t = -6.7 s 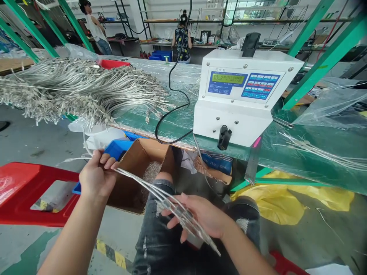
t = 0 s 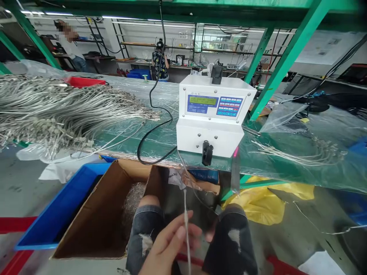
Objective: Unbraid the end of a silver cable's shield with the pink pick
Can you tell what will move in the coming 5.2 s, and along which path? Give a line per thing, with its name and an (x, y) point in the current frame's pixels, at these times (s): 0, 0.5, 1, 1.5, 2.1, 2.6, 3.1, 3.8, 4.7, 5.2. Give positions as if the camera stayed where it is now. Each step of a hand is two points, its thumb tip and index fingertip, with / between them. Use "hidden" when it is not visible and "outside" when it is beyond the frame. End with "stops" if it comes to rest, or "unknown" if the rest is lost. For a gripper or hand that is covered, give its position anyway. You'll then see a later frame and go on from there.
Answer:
silver braided cable: (187, 233) (205, 248) (202, 244) (202, 243) (198, 236) (193, 233) (189, 229) (190, 229) (195, 232) (196, 234)
pink pick: (236, 152) (236, 152) (236, 152) (236, 152) (236, 152) (239, 159) (242, 164) (267, 189) (229, 257) (228, 258)

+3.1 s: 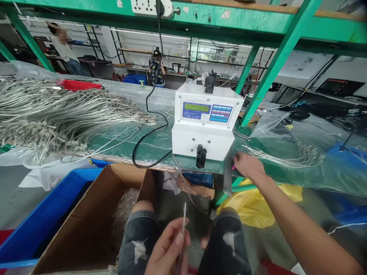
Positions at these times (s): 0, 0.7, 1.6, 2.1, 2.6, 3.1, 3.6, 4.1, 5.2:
silver braided cable: (183, 231) (184, 230) (189, 232) (190, 235) (193, 237) (192, 234) (192, 233) (194, 239) (192, 234)
pink pick: (234, 167) (255, 189) (220, 250) (219, 250) (231, 238) (225, 252) (225, 254) (235, 238) (223, 256)
left hand: (184, 228)/(188, 221) (182, 228)/(188, 216) (188, 230)/(192, 215) (188, 231)/(193, 218) (191, 235)/(197, 222) (190, 231)/(193, 218) (191, 230)/(193, 218) (192, 235)/(197, 223) (191, 230)/(193, 218)
right hand: (232, 160)/(237, 159) (254, 177)/(249, 179) (202, 242)/(193, 229) (202, 241)/(193, 228) (217, 227)/(210, 211) (209, 243)/(199, 233) (209, 244)/(198, 234) (220, 225)/(213, 210) (208, 243)/(198, 232)

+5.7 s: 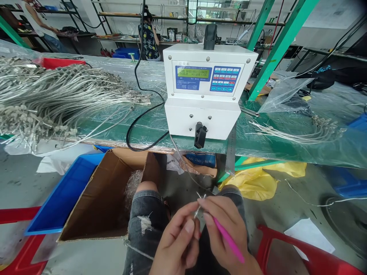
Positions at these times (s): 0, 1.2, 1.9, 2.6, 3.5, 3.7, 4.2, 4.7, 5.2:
silver braided cable: (193, 219) (184, 216) (190, 221) (186, 216) stops
pink pick: (226, 235) (217, 251) (220, 239) (235, 235) (230, 236) (228, 237) (225, 240) (228, 238) (232, 240)
left hand: (191, 218)/(197, 205) (183, 215)/(189, 201) (190, 219)/(196, 206) (186, 213)/(190, 200) stops
right hand: (209, 214)/(198, 203) (200, 235)/(189, 223) (206, 217)/(194, 209) (216, 221)/(205, 214) (212, 221)/(200, 217) (210, 222)/(198, 222) (209, 219)/(196, 214) (211, 222)/(199, 218) (213, 223)/(201, 220)

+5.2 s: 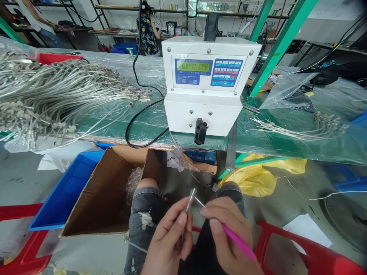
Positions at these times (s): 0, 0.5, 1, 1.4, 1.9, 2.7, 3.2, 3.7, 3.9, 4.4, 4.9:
silver braided cable: (186, 214) (188, 215) (187, 214) (187, 214) (187, 215) (186, 214) (191, 220) (185, 213) (185, 212) stops
pink pick: (233, 236) (230, 231) (231, 240) (231, 239) (230, 237) (230, 238) (234, 211) (225, 240) (223, 240) (233, 225) (218, 243)
left hand: (185, 212)/(190, 199) (186, 213)/(192, 200) (185, 212)/(191, 200) (185, 213)/(191, 200) (186, 212)/(191, 200) (186, 211)/(192, 200) (188, 216)/(195, 206) (185, 208)/(190, 198) stops
right hand: (214, 219)/(201, 216) (215, 212)/(203, 208) (212, 222)/(200, 218) (213, 222)/(201, 219) (213, 218)/(200, 215) (213, 222)/(201, 220) (222, 196)/(211, 190) (207, 225)/(197, 223) (206, 223)/(196, 221) (214, 210)/(205, 205) (201, 226)/(190, 223)

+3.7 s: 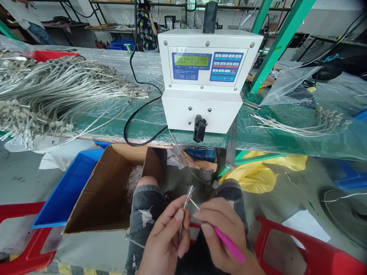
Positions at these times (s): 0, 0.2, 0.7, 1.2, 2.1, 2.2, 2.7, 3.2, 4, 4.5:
pink pick: (224, 238) (222, 238) (232, 223) (217, 241) (247, 211) (238, 228) (220, 244) (232, 230) (218, 246) (223, 235)
right hand: (206, 224)/(195, 222) (205, 221)/(195, 219) (213, 208)/(204, 203) (200, 224)/(189, 222) (227, 197)/(218, 192) (219, 213)/(208, 209) (203, 228)/(191, 224) (213, 213)/(201, 209) (202, 228)/(190, 227) (207, 213)/(195, 211)

